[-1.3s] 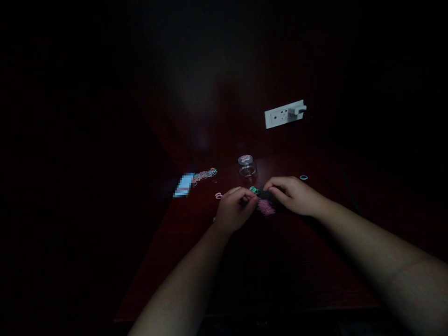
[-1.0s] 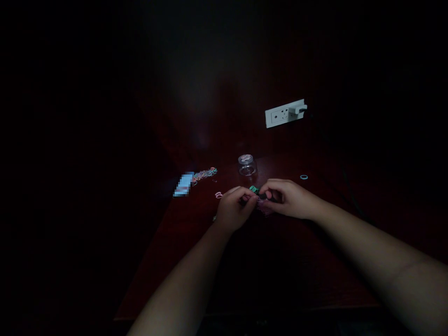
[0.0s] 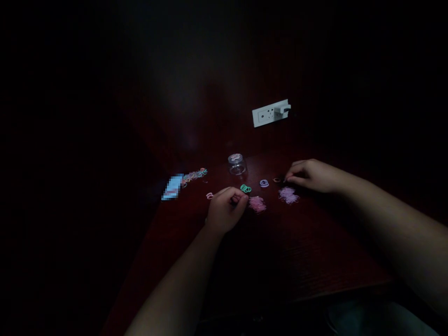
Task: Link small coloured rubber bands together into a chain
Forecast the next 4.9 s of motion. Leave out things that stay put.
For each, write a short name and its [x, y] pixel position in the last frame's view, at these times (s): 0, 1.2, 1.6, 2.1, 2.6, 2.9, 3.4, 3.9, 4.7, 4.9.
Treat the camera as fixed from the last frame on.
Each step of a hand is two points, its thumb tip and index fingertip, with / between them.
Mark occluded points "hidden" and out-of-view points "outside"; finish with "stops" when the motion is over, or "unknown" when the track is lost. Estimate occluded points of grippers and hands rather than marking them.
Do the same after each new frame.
small purple rubber band: hidden hidden hidden hidden hidden [234, 187] [247, 192] stops
left hand: [245, 197]/[244, 201] [224, 188]/[224, 191] [191, 191]/[195, 186] [203, 182]/[203, 180] [200, 180]/[203, 182] [229, 185]/[232, 187] [243, 193]/[244, 195] [251, 198]/[247, 194] [245, 196]/[244, 198] [245, 196]/[244, 198]
right hand: [286, 181]/[285, 184] [292, 176]/[288, 177] [289, 174]/[286, 177] [286, 171]/[283, 175] [279, 175]/[274, 177] [245, 193]/[238, 180] [251, 194]/[246, 190] [253, 194]/[251, 195] stops

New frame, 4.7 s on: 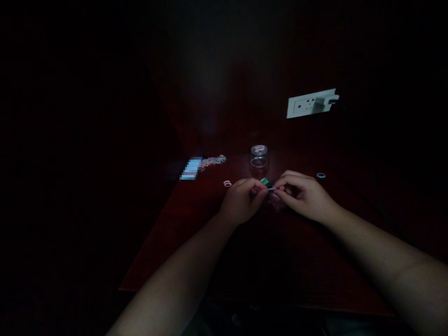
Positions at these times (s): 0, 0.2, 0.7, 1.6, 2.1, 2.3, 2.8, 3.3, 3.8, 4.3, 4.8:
small purple rubber band: [271, 189] [271, 190] [271, 190] [270, 189] [270, 189] [270, 190] [270, 190] [270, 191] [270, 191] [275, 189] [318, 185]
right hand: [275, 192]/[274, 192] [276, 192]/[274, 190] [275, 191]/[275, 193] [276, 190]/[276, 194] [277, 190]/[277, 196] [276, 191]/[277, 196] [276, 191]/[277, 196] [276, 191]/[277, 196] [276, 189]/[276, 193] [281, 186]/[282, 192] [323, 184]/[325, 189]

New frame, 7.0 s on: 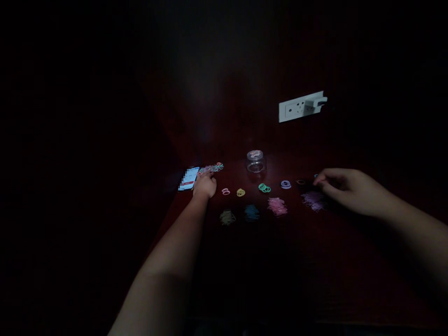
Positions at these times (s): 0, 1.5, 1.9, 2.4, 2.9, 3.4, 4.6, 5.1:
small purple rubber band: hidden hidden [255, 182] [273, 195] [273, 196] [272, 195] [272, 198] [275, 199]
left hand: [214, 179]/[215, 175] [215, 179]/[214, 178] [253, 182]/[248, 181] [272, 195]/[270, 195] [273, 197]/[271, 196] [270, 197]/[265, 187] [268, 201]/[268, 201] [269, 202]/[268, 203]
right hand: [316, 186]/[316, 188] [313, 187]/[312, 191] [284, 197]/[279, 194] [274, 194]/[271, 194] [277, 197]/[269, 191] [277, 196]/[274, 198] [278, 200]/[277, 202] [281, 198]/[279, 198]

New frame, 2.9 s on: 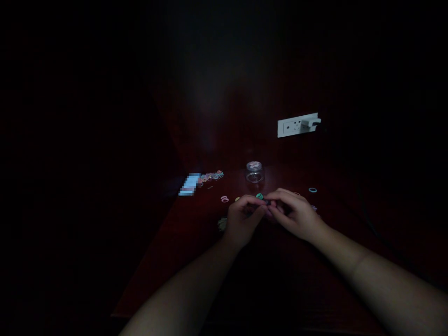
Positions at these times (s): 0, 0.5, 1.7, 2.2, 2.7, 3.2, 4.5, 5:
small purple rubber band: [267, 206] [266, 205] [266, 207] [269, 209] [283, 198] [306, 203] hidden hidden
left hand: [267, 207]/[265, 206] [265, 207]/[261, 197] [263, 210]/[262, 210] [263, 211]/[263, 212] [260, 210]/[261, 212] [256, 209]/[257, 211] [226, 189]/[229, 185] [204, 194]/[206, 188]
right hand: [270, 207]/[264, 201] [270, 206]/[268, 207] [271, 209]/[270, 212] [275, 208]/[273, 208] [288, 197]/[289, 200] [306, 201]/[309, 204] [311, 205]/[309, 205] [303, 194]/[302, 195]

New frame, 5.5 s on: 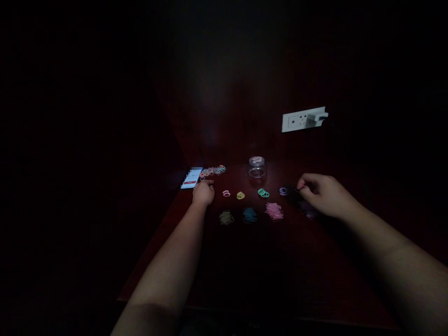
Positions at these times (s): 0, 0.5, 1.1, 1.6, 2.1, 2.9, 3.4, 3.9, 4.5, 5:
small yellow-green rubber band: hidden [273, 196] [274, 196] [275, 196] [273, 200] [274, 202] [274, 201] [245, 194] [223, 210] [223, 212]
left hand: [212, 186]/[214, 182] [265, 196]/[269, 194] [270, 199]/[271, 195] [270, 200]/[272, 196] [268, 201]/[269, 201] [269, 204]/[270, 204] [265, 203]/[266, 204] [240, 196]/[240, 196] [222, 209]/[223, 210] [223, 214]/[224, 215]
right hand: [302, 189]/[300, 191] [278, 200]/[275, 197] [278, 197]/[278, 201] [278, 199]/[278, 203] [278, 200]/[278, 204] [277, 203]/[280, 207] [279, 203]/[282, 208] [280, 203]/[283, 206] stops

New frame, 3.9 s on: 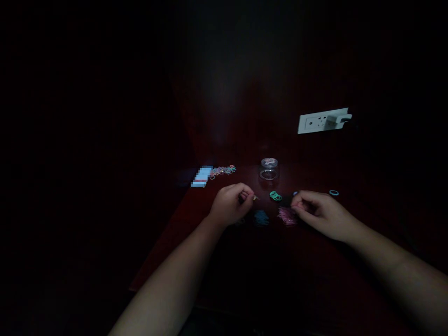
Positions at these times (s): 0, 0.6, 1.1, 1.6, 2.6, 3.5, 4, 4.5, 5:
small yellow-green rubber band: [255, 198] [234, 211] [234, 214] hidden hidden hidden hidden hidden hidden
small pale rubber band: hidden hidden hidden hidden hidden hidden [286, 194] [287, 207] [286, 206]
left hand: [250, 199]/[251, 199] [232, 210]/[232, 211] [232, 216]/[233, 216] [232, 214]/[232, 213] [229, 180]/[231, 175] [233, 180]/[233, 181] [284, 197]/[282, 192] [282, 208]/[281, 206] [282, 207]/[282, 206]
right hand: [293, 209]/[296, 213] [291, 207]/[297, 211] [292, 208]/[296, 210] [290, 206]/[298, 210] [292, 207]/[297, 214] [296, 199]/[300, 207] [296, 202]/[290, 194] [290, 210]/[288, 206] [293, 207]/[291, 212]

